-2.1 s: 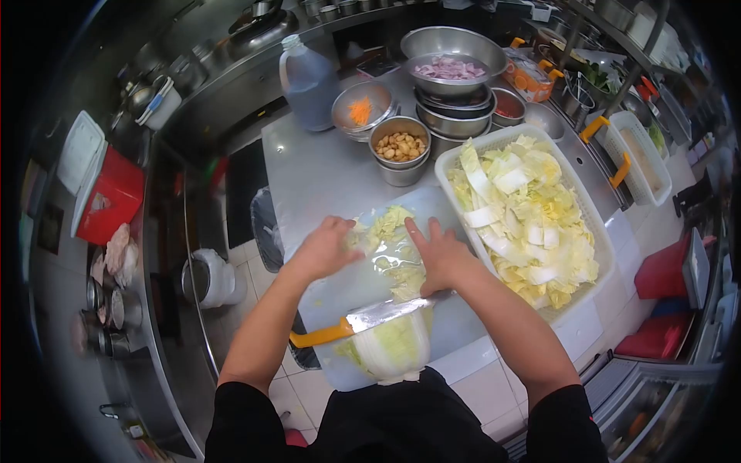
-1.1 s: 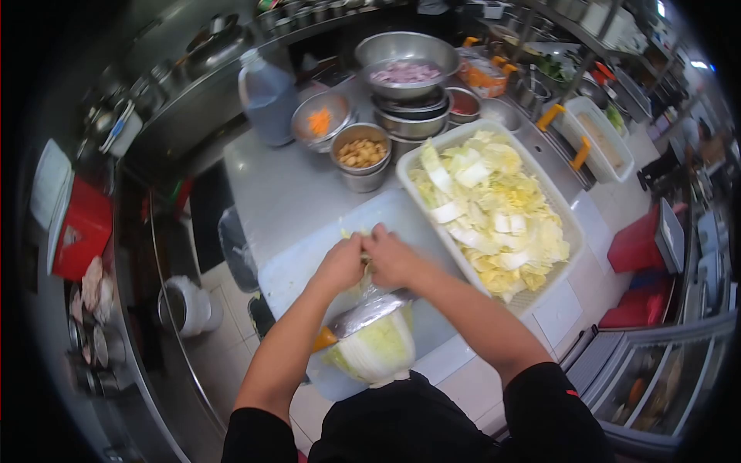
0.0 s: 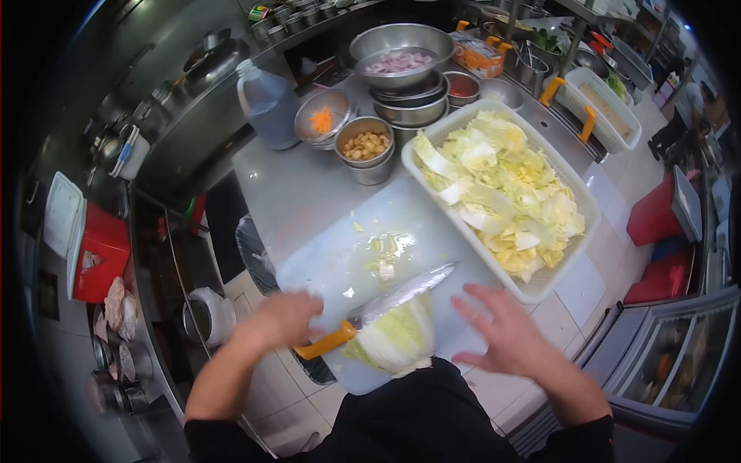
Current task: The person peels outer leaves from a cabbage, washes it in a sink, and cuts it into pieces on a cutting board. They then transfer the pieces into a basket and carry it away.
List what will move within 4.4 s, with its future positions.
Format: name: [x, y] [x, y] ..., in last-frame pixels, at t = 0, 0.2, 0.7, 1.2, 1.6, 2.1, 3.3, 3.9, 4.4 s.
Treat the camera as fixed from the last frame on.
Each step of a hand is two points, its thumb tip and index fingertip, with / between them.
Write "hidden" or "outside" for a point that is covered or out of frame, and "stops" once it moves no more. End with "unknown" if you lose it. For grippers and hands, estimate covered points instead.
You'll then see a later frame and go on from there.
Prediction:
knife with yellow handle: [380, 306] [370, 312] [332, 284] [314, 345] [307, 363] [367, 320] [340, 317] [352, 364] [389, 328]
napa cabbage chunk with core: [396, 338] [390, 342] [387, 305] [383, 312] [382, 304] [390, 320] [402, 322] stops
left hand: [318, 335]/[314, 313] [333, 355]/[338, 328] [304, 320]/[308, 299] [291, 372]/[282, 361] [276, 393]/[261, 380] [351, 356]/[335, 343] [315, 364]/[311, 345] [323, 403]/[315, 391] [365, 367]/[357, 353]
right hand: [458, 358]/[452, 302] [385, 382]/[380, 331] [356, 344]/[399, 315] [377, 330]/[406, 312] [380, 324]/[408, 303] [376, 331]/[406, 305] [369, 371]/[366, 330] [405, 346]/[414, 319] [402, 344]/[412, 318]

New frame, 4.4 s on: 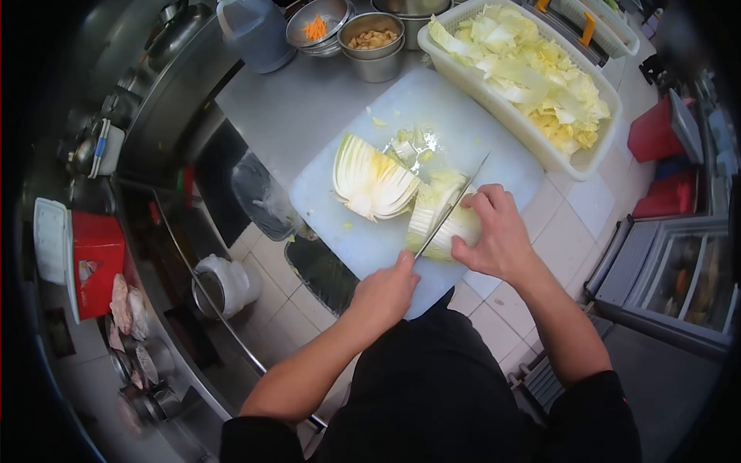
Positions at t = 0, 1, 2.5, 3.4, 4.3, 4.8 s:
knife with yellow handle: [440, 225] [450, 231] [425, 230] [271, 264] [391, 252] [402, 209]
napa cabbage chunk with core: [449, 220] [464, 230] [454, 237] [309, 287] hidden hidden
napa cabbage half with core: [373, 179] [373, 179] [373, 179] [373, 179] [469, 167] [443, 228]
left hand: [416, 281]/[404, 266] [429, 285]/[413, 273] [403, 282]/[388, 270] [276, 326]/[262, 319] [355, 275]/[353, 267] [367, 242]/[357, 238]
right hand: [459, 239]/[466, 205] [472, 252]/[477, 220] [467, 260]/[474, 227] [357, 265]/[341, 227] [503, 140]/[473, 125] [479, 253]/[486, 235]

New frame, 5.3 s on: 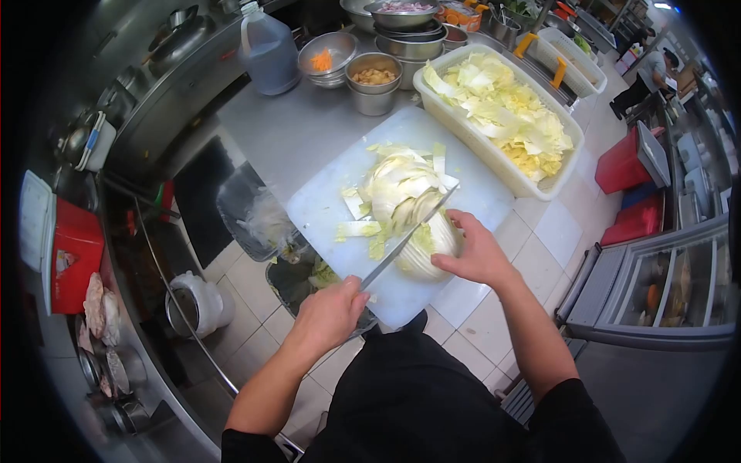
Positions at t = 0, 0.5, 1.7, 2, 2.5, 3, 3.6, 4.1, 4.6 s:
knife with yellow handle: [397, 249] [394, 265] [411, 280] [420, 271] [417, 233] [403, 269] [409, 257] [412, 262] [303, 228]
napa cabbage half with core: [428, 245] [426, 252] [438, 253] [434, 252] [421, 255] [427, 256] [439, 264] [440, 281] hidden
left hand: [364, 298]/[352, 295] [353, 315]/[341, 309] [361, 334]/[354, 324] [382, 318]/[378, 307] [390, 259]/[384, 253] [374, 311]/[364, 308] [375, 290]/[364, 286] [388, 284]/[377, 279] [288, 274]/[279, 272]
right hand: [437, 257]/[451, 220] [435, 257]/[442, 232] [449, 264]/[454, 249] [447, 263]/[452, 247] [430, 280]/[431, 235] [428, 276]/[440, 248] [433, 284]/[446, 258] [438, 293]/[447, 266] [397, 273]/[418, 205]

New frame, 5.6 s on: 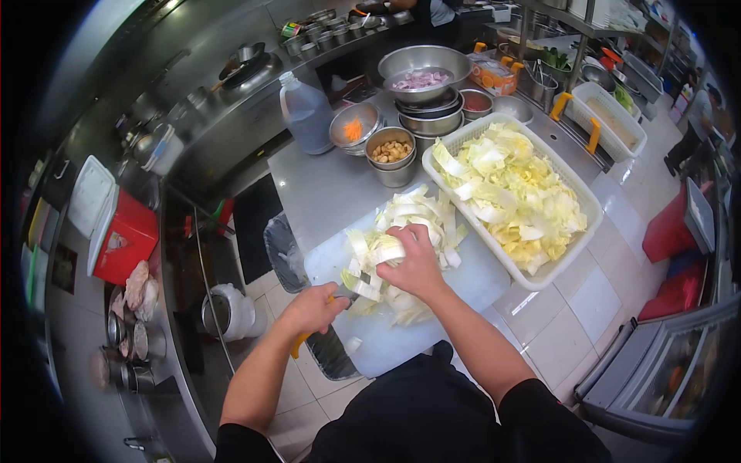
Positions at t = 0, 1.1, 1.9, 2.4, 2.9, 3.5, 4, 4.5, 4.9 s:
knife with yellow handle: [345, 295] hidden [301, 314] [349, 271] [367, 281] [418, 230] [460, 165] [349, 244] [330, 336]
pile of sliced cabbage stems: [399, 249] [409, 257] [409, 257] [403, 270] [410, 265] [473, 191] [408, 278] [408, 278] [391, 282]
left hand: [346, 303]/[338, 306] [339, 251]/[334, 241] [301, 334]/[296, 321] [333, 291]/[337, 281] [356, 296]/[352, 301] [405, 246]/[392, 246] [440, 174]/[431, 172] [323, 278]/[313, 276] [325, 368]/[326, 373]
right hand: [383, 266]/[390, 235] [468, 250]/[474, 207] [390, 197]/[394, 191] [397, 275]/[414, 223] [394, 258]/[403, 230] [481, 190]/[490, 166] [509, 232]/[519, 206] [467, 205]/[474, 180] [398, 334]/[398, 273]

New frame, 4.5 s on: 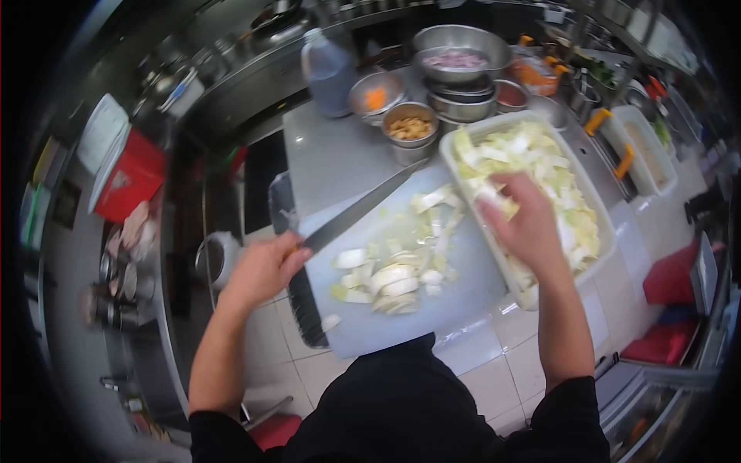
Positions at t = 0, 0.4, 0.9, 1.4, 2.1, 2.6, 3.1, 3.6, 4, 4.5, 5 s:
knife with yellow handle: [342, 222] [310, 309] [338, 301] [405, 265] [482, 185] [478, 188] [397, 202] [349, 224] [324, 283] [354, 335] [392, 310]
pile of sliced cabbage stems: [396, 269] [381, 267] [375, 260] [453, 205] [436, 277] [436, 277] [436, 277] [387, 263] [365, 284] [371, 278] [417, 239]
left hand: [308, 254]/[298, 249] [300, 340]/[300, 345] [340, 308]/[337, 312] [403, 281]/[390, 288] [454, 222]/[446, 213] [449, 224]/[442, 217] [376, 237]/[374, 218] [335, 244]/[337, 231] [302, 306]/[306, 289] [350, 355]/[344, 335] [394, 330]/[378, 306]
right hand: [477, 208]/[491, 181] [379, 322]/[390, 259] [368, 262]/[380, 238] [450, 204]/[472, 175] [540, 154]/[544, 146] [555, 150]/[554, 133] [559, 163]/[562, 126] [411, 206]/[435, 184] [396, 325]/[408, 266] [357, 307]/[367, 264] [389, 241]/[396, 219]

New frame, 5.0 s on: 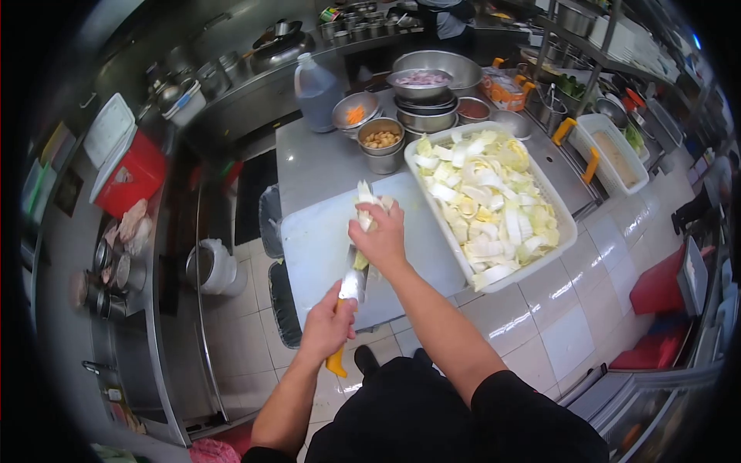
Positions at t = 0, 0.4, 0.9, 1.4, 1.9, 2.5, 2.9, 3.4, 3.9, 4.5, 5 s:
knife with yellow handle: [353, 286] [432, 212] [424, 183] [302, 286] [337, 311] [386, 285] [377, 243] [366, 241] [357, 254] [317, 241] [318, 237]
pile of sliced cabbage stems: [369, 214] [499, 177] hidden hidden hidden hidden hidden hidden hidden hidden hidden
small cabbage scraps: hidden hidden [387, 256] [374, 232] [352, 258] [398, 214] [503, 162] hidden hidden hidden hidden
left hand: [353, 302]/[342, 284] [426, 238]/[417, 215] [412, 202]/[408, 189] [299, 319]/[295, 303] [336, 338]/[330, 322] [386, 312]/[372, 286] [370, 281]/[361, 255] [356, 273]/[355, 254] [339, 275]/[347, 257] [320, 294]/[308, 269] [348, 290]/[348, 269]
right hand: [353, 226]/[359, 207] [482, 182]/[495, 163] [489, 192]/[503, 175] [362, 297]/[374, 235] [343, 281]/[348, 248] [386, 212]/[386, 203] [494, 154]/[494, 150] [431, 201]/[436, 179] [430, 186]/[442, 151] [382, 262]/[383, 254] [431, 217]/[426, 206]

